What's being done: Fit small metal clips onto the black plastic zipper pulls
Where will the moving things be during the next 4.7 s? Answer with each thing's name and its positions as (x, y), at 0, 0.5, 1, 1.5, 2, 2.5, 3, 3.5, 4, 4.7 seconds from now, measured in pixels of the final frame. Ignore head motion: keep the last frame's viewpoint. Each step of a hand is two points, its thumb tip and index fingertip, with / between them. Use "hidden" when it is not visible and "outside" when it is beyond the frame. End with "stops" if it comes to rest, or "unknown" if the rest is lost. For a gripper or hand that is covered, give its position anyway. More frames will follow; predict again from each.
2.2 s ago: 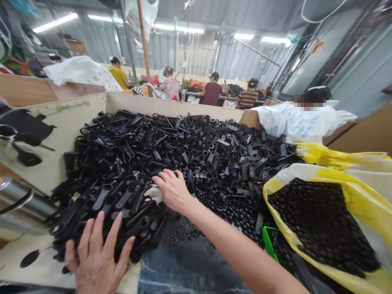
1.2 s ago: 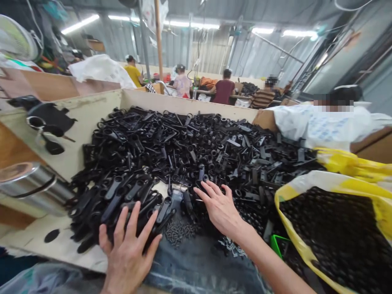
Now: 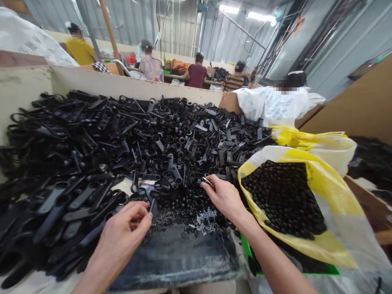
black plastic zipper pull: (147, 207) (160, 250) (161, 262) (166, 266) (165, 277) (157, 272) outside outside (115, 273) (155, 250)
thin metal pin tool: (208, 181) hidden hidden hidden hidden hidden hidden hidden (150, 254) (200, 235)
left hand: (152, 214)/(146, 225) (149, 265)/(160, 238) (164, 250)/(173, 235) (165, 287)/(180, 268) (171, 279)/(178, 280) (156, 287)/(163, 260) (148, 283)/(157, 266) (142, 287)/(152, 280) (131, 263)/(129, 268) (149, 253)/(154, 254)
right hand: (204, 184)/(205, 184) (200, 215)/(197, 211) (189, 245)/(182, 242) (182, 253)/(171, 252) (179, 270)/(171, 249) (163, 259)/(162, 250) (149, 267)/(143, 262) (149, 275)/(139, 267) (155, 251)/(150, 259) (198, 232)/(194, 238)

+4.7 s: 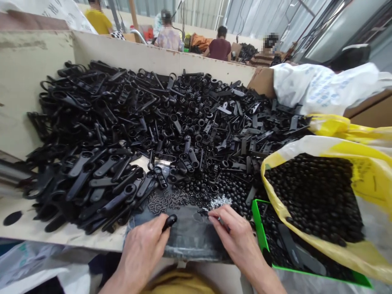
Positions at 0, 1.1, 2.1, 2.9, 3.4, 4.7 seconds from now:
black plastic zipper pull: (168, 223) (165, 231) (165, 238) (158, 226) (158, 226) (177, 232)
thin metal pin tool: (214, 217) (181, 211) hidden (210, 221) (206, 230) (214, 229)
left hand: (162, 225)/(167, 227) (156, 231)/(165, 231) (155, 236)/(166, 236) (170, 222)/(170, 231) (174, 222)/(173, 231) (190, 243)/(189, 231)
right hand: (213, 215)/(208, 219) (198, 214)/(180, 202) (203, 210)/(191, 204) (186, 220)/(181, 221) (181, 227)/(176, 229) (195, 227)/(191, 227)

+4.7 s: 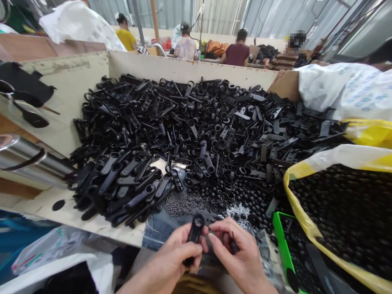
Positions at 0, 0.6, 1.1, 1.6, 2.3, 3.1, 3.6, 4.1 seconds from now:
black plastic zipper pull: (194, 234) (195, 233) (198, 232) (176, 244) (181, 237) (179, 236) (182, 228) (186, 218)
thin metal pin tool: (232, 237) hidden hidden hidden (189, 243) (218, 232) (235, 225) (249, 171)
left hand: (208, 247)/(206, 235) (199, 244)/(193, 223) (198, 253)/(200, 246) (177, 252)/(187, 247) (186, 242)/(190, 235) (184, 236)/(183, 232) unknown
right hand: (212, 233)/(209, 232) (203, 230)/(199, 230) unknown

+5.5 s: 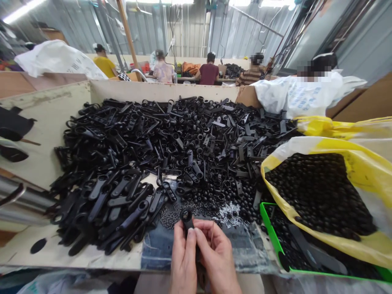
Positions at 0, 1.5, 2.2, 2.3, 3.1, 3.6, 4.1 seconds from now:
black plastic zipper pull: (187, 224) (197, 227) (200, 232) (203, 234) (202, 236) (199, 243) (199, 253)
thin metal pin tool: hidden hidden hidden hidden hidden (224, 232) (227, 245)
left hand: (192, 238)/(187, 225) (195, 237)/(193, 227) (199, 236)/(206, 228) (198, 236)/(204, 231) (200, 244)/(204, 249) (199, 257)/(201, 261) (211, 250)/(211, 235)
right hand: (195, 228)/(192, 228) (198, 225)/(197, 226) (199, 232)/(194, 226) (201, 235)/(198, 229) (200, 231)/(195, 232) (198, 244)/(194, 247) (198, 251)/(200, 259)

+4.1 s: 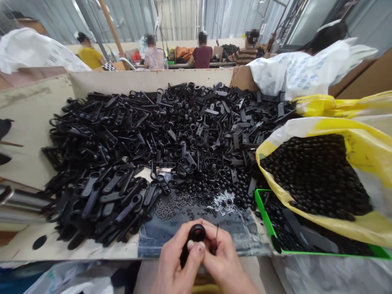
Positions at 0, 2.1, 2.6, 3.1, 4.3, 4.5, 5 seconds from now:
black plastic zipper pull: (192, 241) (160, 181) (150, 193) stops
black plastic zipper pull: hidden hidden (176, 216) (179, 233) (182, 233) (183, 233) (188, 238)
thin metal pin tool: (217, 233) hidden (218, 168) (208, 210) hidden hidden hidden
left hand: (200, 239)/(203, 224) (150, 196)/(162, 192) (183, 205)/(184, 199) (181, 213)/(190, 217) (188, 232)/(192, 224) (185, 234)/(191, 224) (192, 239)/(197, 231)
right hand: (187, 241)/(191, 247) (165, 193)/(164, 194) (220, 171)/(219, 172) (188, 220)/(192, 226) (191, 230)/(185, 225) (191, 232)/(186, 221) (198, 240)/(190, 233)

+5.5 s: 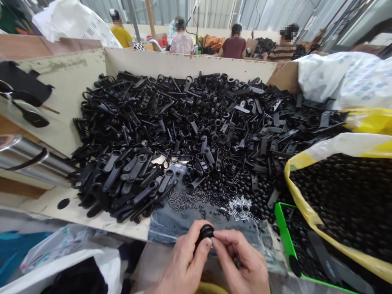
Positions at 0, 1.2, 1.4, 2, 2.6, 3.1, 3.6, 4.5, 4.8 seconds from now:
black plastic zipper pull: (204, 237) (187, 236) (188, 241) (182, 216) (179, 212) (179, 221) (183, 223) (196, 232) (196, 232)
left hand: (207, 237)/(213, 231) (199, 241)/(197, 233) (197, 252)/(196, 246) (174, 218)/(182, 217) (175, 213)/(177, 218) (194, 220)/(193, 228) (201, 222)/(197, 229) (212, 223)/(205, 225) (205, 251)/(210, 228)
right hand: (213, 239)/(211, 239) (196, 230)/(187, 220) (196, 241)/(189, 229) (216, 214)/(214, 221) (207, 215)/(203, 221) (204, 222)/(196, 228) (207, 226)/(201, 231) (217, 226)/(213, 226) (216, 226)/(212, 226)

